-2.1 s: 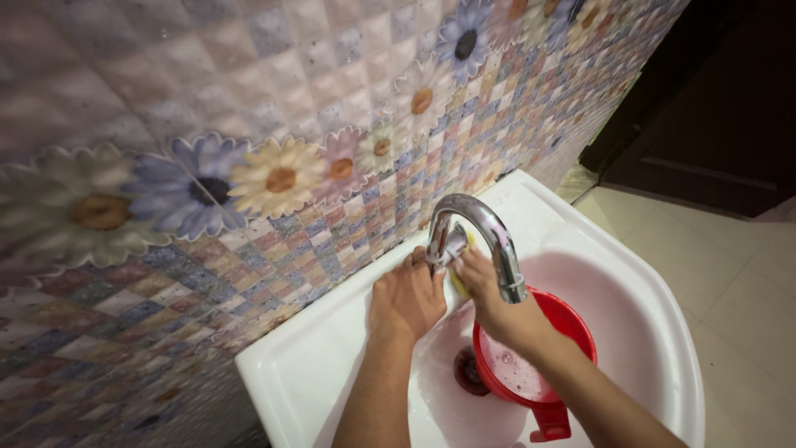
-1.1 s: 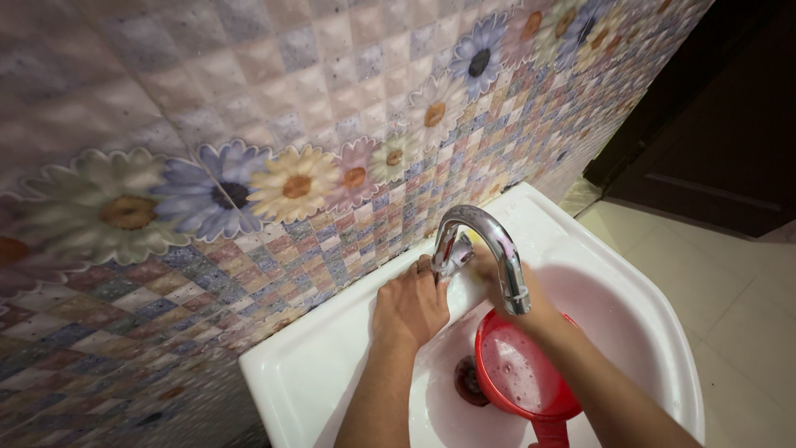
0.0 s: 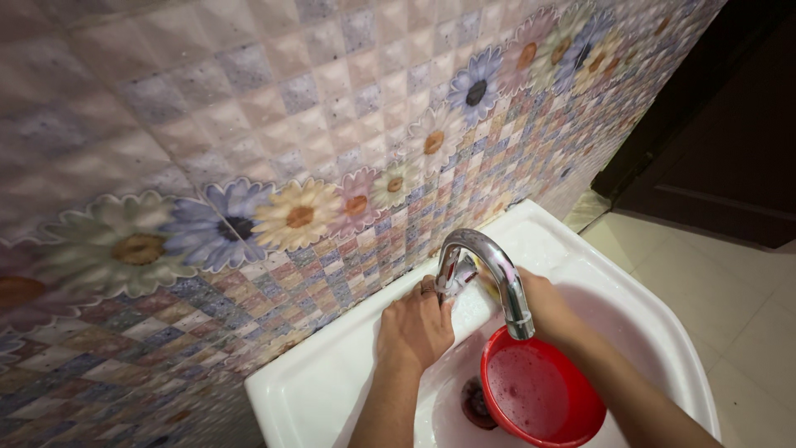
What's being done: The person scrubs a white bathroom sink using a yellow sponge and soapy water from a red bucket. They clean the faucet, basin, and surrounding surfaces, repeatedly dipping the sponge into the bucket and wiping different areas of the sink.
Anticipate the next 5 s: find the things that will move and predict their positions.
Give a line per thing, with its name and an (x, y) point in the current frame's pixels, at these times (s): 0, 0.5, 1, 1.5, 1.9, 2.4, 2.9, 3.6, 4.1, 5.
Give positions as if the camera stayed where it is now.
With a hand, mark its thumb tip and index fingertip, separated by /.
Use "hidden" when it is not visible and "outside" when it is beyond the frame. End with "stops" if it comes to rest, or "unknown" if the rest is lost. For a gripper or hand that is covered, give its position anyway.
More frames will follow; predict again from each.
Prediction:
yellow and green sponge: (485, 274) (493, 226) (476, 231) (477, 228) (492, 224) (483, 290) (394, 310) (416, 274) (410, 280) (316, 408)
left hand: (446, 302)/(426, 290) (446, 302)/(427, 293) (449, 301)/(423, 282) (446, 301)/(422, 283) (445, 300)/(425, 289) (443, 311)/(428, 293) (333, 367)/(355, 343) (322, 370)/(345, 318) (310, 368)/(317, 338) (269, 396)/(240, 387)
right hand: (508, 291)/(503, 272) (494, 267)/(491, 233) (487, 273)/(477, 244) (485, 264)/(471, 241) (493, 258)/(487, 231) (475, 331)/(466, 298) (384, 339)/(397, 305) (409, 304)/(426, 275) (396, 322)/(417, 281) outside/(317, 417)

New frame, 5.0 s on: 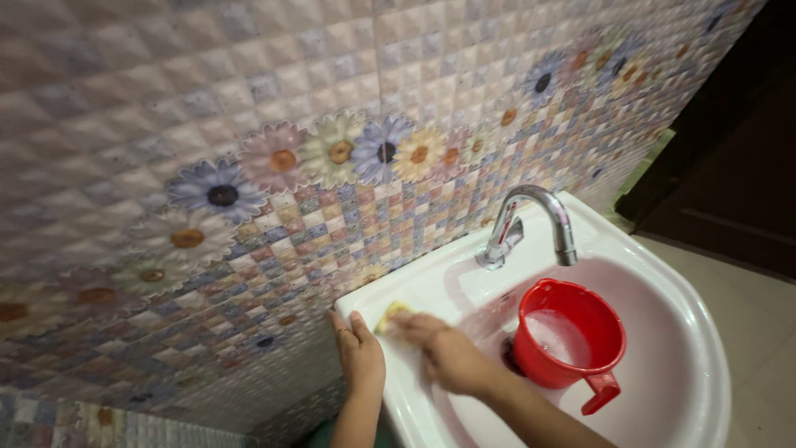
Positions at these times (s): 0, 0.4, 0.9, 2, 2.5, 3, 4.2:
yellow and green sponge: (393, 316) (363, 282) (344, 301) (386, 305) (399, 296) (459, 260) (373, 292)
left hand: (353, 309)/(326, 305) (330, 324)/(346, 310) (297, 323)/(337, 315) (379, 314)/(364, 329) (369, 304)/(349, 325) (360, 302)/(347, 322) (353, 335)/(365, 332)
right hand: (430, 353)/(394, 323) (375, 331)/(351, 294) (348, 359)/(339, 327) (389, 353)/(388, 307) (412, 335)/(396, 304) (452, 286)/(458, 253) (381, 332)/(374, 293)

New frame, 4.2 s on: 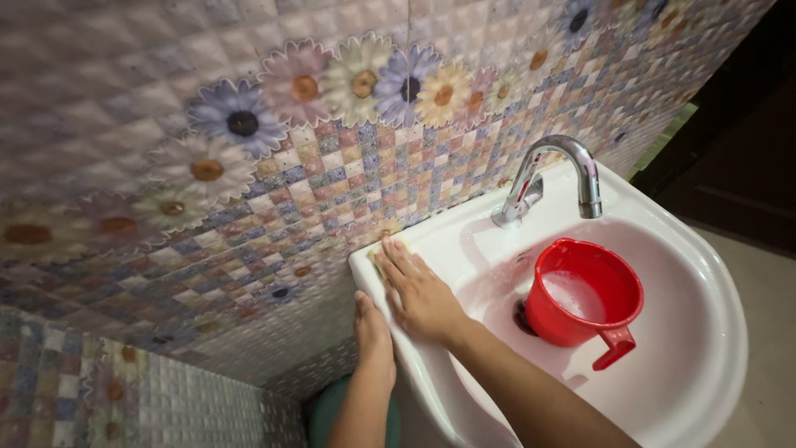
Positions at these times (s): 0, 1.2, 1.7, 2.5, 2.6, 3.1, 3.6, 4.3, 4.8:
yellow and green sponge: (381, 253) (412, 334) (514, 406) (454, 318) (462, 312) (451, 331) (520, 398) (590, 426) outside
left hand: (359, 297)/(371, 296) (371, 308)/(391, 319) (419, 356)/(387, 358) (451, 352)/(381, 350) (452, 352)/(381, 349) (453, 351)/(377, 344) (452, 351)/(378, 348) (337, 358)/(344, 369) (477, 384)/(410, 328)
right hand: (389, 291)/(381, 254) (410, 391)/(415, 335) (533, 422)/(517, 406) (457, 321)/(459, 303) (463, 308)/(472, 294) (459, 337)/(452, 323) (525, 406)/(516, 395) (409, 370)/(415, 323) outside/(628, 423)

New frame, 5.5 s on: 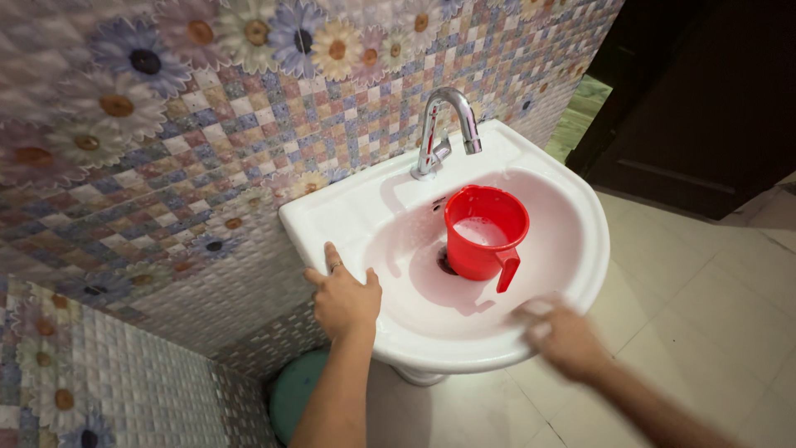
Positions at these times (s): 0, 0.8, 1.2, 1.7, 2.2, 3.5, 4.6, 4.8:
yellow and green sponge: hidden hidden (424, 285) (433, 285) hidden (525, 181) (378, 273) (425, 227)
red plastic mug with handle: (485, 233) (485, 233) (485, 233) (485, 233) (485, 233) (426, 210) (341, 181) (341, 181)
left hand: (371, 273)/(323, 244) (371, 276)/(323, 243) (368, 272)/(320, 241) (367, 270)/(320, 242) (361, 266)/(345, 235) (390, 203)/(402, 208) (370, 276)/(317, 256) (371, 277)/(322, 255)
right hand: (526, 339)/(511, 323) (467, 331)/(469, 327) (414, 282)/(416, 264) (434, 290)/(426, 281) (541, 284)/(543, 291) (528, 174)/(513, 176) (383, 278)/(389, 267) (428, 219)/(424, 223)

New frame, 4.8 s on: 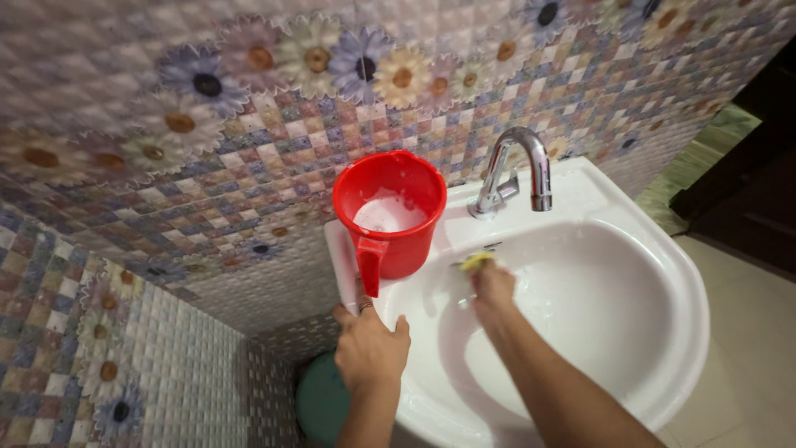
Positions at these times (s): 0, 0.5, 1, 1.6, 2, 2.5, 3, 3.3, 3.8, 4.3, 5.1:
yellow and green sponge: (476, 263) (448, 258) (470, 298) (501, 353) (525, 395) (460, 401) (470, 404) (596, 399) (467, 394) (449, 367) (482, 357)
left hand: (402, 322)/(356, 287) (390, 294)/(367, 303) (399, 312)/(354, 276) (402, 316)/(357, 274) (401, 338)/(375, 291) (446, 379)/(426, 388) (458, 390)/(437, 402) (460, 396)/(435, 406) (434, 364)/(423, 353) (426, 354)/(377, 305) (411, 333)/(363, 300)
right hand: (482, 256)/(477, 258) (450, 256)/(461, 258) (478, 333)/(483, 326) (561, 364)/(565, 362) (524, 398)/(537, 401) (465, 421)/(468, 410) (488, 427)/(490, 414) (618, 411)/(605, 395) (486, 408)/(482, 401) (468, 390)/(460, 374) (498, 371)/(474, 353)

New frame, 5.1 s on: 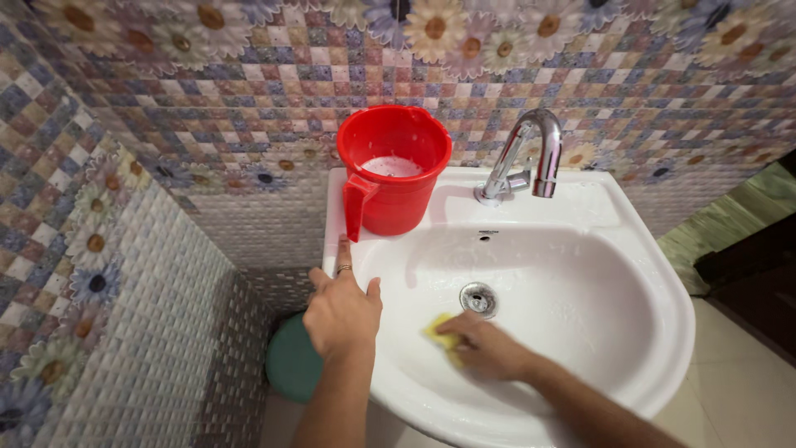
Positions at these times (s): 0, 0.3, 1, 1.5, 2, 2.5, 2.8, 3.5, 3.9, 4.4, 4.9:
yellow and green sponge: (445, 336) (423, 283) (421, 340) (399, 275) (440, 286) (480, 287) (463, 291) (509, 320) (467, 367) (445, 376) (421, 380)
left hand: (377, 283)/(339, 237) (380, 277)/(339, 232) (388, 267)/(346, 253) (387, 246)/(347, 257) (389, 260)/(345, 258) (389, 267)/(344, 259) (389, 265)/(345, 262) (388, 316)/(388, 295) (413, 368)/(403, 376) (413, 353)/(402, 351) (415, 362)/(395, 358)
right hand: (456, 353)/(439, 331) (426, 301)/(421, 277) (434, 350)/(418, 335) (402, 277)/(404, 257) (449, 298)/(440, 282) (491, 304)/(481, 289) (459, 308)/(458, 297) (508, 344)/(504, 334) (474, 388)/(479, 381) (460, 382)/(463, 390) (426, 410)/(434, 396)

